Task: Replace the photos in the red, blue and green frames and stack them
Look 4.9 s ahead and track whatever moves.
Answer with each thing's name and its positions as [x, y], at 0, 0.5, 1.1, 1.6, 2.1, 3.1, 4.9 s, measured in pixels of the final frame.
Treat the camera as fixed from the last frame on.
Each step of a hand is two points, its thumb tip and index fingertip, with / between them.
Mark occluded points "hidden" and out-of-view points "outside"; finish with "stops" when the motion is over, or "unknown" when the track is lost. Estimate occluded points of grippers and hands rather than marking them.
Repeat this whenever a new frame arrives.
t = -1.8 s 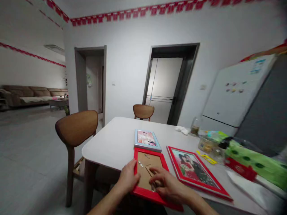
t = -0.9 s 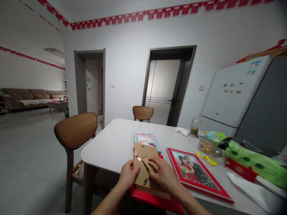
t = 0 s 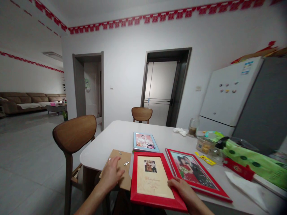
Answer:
red picture frame: [154, 178] [154, 171] [155, 179] [155, 180] [155, 180] [157, 180] [154, 177]
cream printed insert card: [153, 175] [152, 165] hidden hidden hidden [157, 175] [150, 176]
purple wedding photo: hidden hidden [132, 171] [133, 172] [132, 165] hidden hidden
left hand: [121, 170]/[120, 158] [165, 186]/[155, 160] [118, 175]/[118, 165] [127, 188]/[129, 172] [130, 176]/[137, 167] [149, 209]/[145, 179] [112, 190]/[118, 168]
right hand: [169, 180]/[163, 176] [165, 168]/[163, 171] [171, 181]/[172, 175] [172, 181]/[173, 177] [169, 176]/[167, 172] unknown

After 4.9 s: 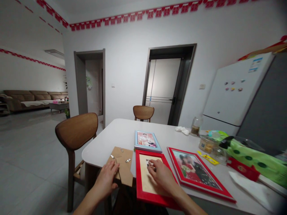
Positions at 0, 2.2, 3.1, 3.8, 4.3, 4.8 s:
red picture frame: [155, 176] [156, 175] [157, 176] [156, 177] [157, 181] [157, 180]
brown backing board of the red frame: [120, 164] [158, 174] [159, 175] [158, 174] [156, 181] [156, 179]
right hand: [149, 166]/[148, 162] [161, 207]/[153, 188] [165, 170]/[166, 176] [144, 169]/[143, 173] [151, 159]/[152, 161] [153, 154]/[154, 159]

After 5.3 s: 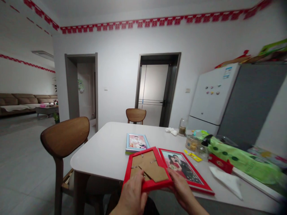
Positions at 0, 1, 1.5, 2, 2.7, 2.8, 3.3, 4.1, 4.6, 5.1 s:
red picture frame: [148, 168] [182, 165] [182, 164] [181, 167] stops
light blue picture frame: [137, 143] [137, 143] [137, 143] [138, 149] [142, 171] [142, 173] [141, 180] [140, 179] stops
brown backing board of the blue frame: hidden hidden hidden hidden [138, 169] [139, 170] [139, 177] [134, 174] [135, 173] [132, 174]
left hand: [147, 193]/[148, 178] [172, 176]/[169, 165] [144, 163]/[139, 155] [131, 154]/[133, 155] [150, 197]/[156, 184] [151, 204]/[157, 190] [150, 214]/[158, 201] outside/[131, 194] outside/[132, 196] [131, 214]/[128, 196]
right hand: [164, 169]/[160, 170] [192, 164]/[193, 163] [156, 153]/[154, 148] [135, 157]/[133, 155] [159, 174]/[159, 163] [158, 179]/[157, 168] [157, 180]/[153, 174] [141, 191]/[137, 193] [138, 187]/[134, 184] [128, 174]/[128, 175]

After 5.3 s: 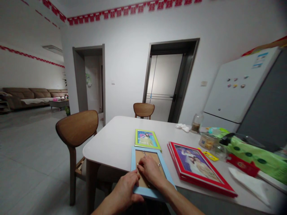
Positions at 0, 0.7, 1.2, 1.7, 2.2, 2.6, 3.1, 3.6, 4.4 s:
light blue picture frame: [151, 172] [152, 174] [153, 175] [152, 178] [152, 172] [153, 172] [156, 167] [155, 174] [155, 175]
brown backing board of the blue frame: [149, 168] [149, 172] [153, 169] [129, 160] [122, 162] [118, 162] stops
cream printed insert card: hidden hidden hidden [152, 169] [152, 169] [152, 169] [148, 154] [133, 178] [139, 167]
pink wedding photo: hidden hidden hidden hidden hidden hidden hidden [131, 165] [133, 159]
left hand: [142, 205]/[139, 188] [143, 203]/[140, 186] [143, 199]/[143, 178] [120, 161]/[119, 154] [114, 162]/[114, 153] [148, 186]/[147, 173] [148, 171]/[151, 155] [120, 170]/[115, 161] [130, 171]/[136, 161]
right hand: [139, 165]/[139, 167] [148, 157]/[146, 151] [155, 171]/[153, 163] [147, 163]/[145, 158] [162, 177]/[159, 172] [171, 180]/[169, 166] [168, 168]/[171, 156] [173, 179]/[172, 170] [173, 179]/[172, 170]

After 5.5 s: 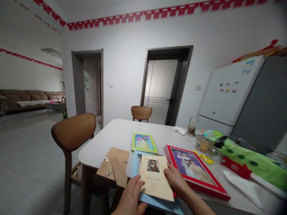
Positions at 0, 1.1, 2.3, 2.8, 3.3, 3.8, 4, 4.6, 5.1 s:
light blue picture frame: [152, 180] [151, 177] [151, 179] [151, 179] [152, 176] [149, 174] [149, 173] [148, 176] [147, 177]
brown backing board of the blue frame: [114, 166] [114, 166] [113, 165] [123, 163] [154, 179] [151, 179] [151, 178] [149, 180] [147, 180]
cream printed insert card: [155, 177] [151, 174] [150, 174] [150, 174] hidden hidden hidden hidden hidden
left hand: [141, 207]/[145, 183] [146, 210]/[152, 195] [108, 180]/[112, 166] [122, 172]/[121, 162] [144, 201]/[145, 192] [143, 203]/[143, 187] [143, 203]/[143, 186] [139, 207]/[139, 191] [139, 207]/[139, 187]
right hand: [164, 171]/[158, 162] [158, 171]/[160, 173] [116, 180]/[119, 170] [141, 173]/[136, 164] [165, 191]/[159, 183] [156, 193]/[149, 185] [153, 202]/[147, 192] [155, 173]/[154, 173] [158, 173]/[156, 178]

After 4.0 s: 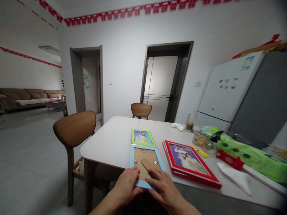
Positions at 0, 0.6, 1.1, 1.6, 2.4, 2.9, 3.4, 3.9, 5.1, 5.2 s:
light blue picture frame: [147, 165] [146, 169] [146, 169] [146, 171] [145, 171] [144, 170] [145, 175] [145, 175] [190, 154] [190, 156]
brown backing board of the blue frame: [147, 164] [145, 167] [145, 168] [145, 169] [144, 168] [144, 167] [144, 174] [145, 173] hidden hidden
left hand: [141, 191]/[142, 176] [138, 195]/[138, 181] [137, 195]/[138, 177] [137, 197]/[137, 181] [137, 200]/[138, 182] [138, 196]/[138, 180] [137, 207]/[138, 181] [142, 207]/[143, 184] [177, 163]/[170, 151] [176, 164]/[171, 153]
right hand: [150, 191]/[145, 182] [153, 165]/[152, 165] [155, 165]/[154, 170] [155, 163]/[153, 166] [134, 164]/[134, 166] [134, 165]/[132, 167] [140, 152]/[142, 155] [145, 149]/[144, 152] unknown

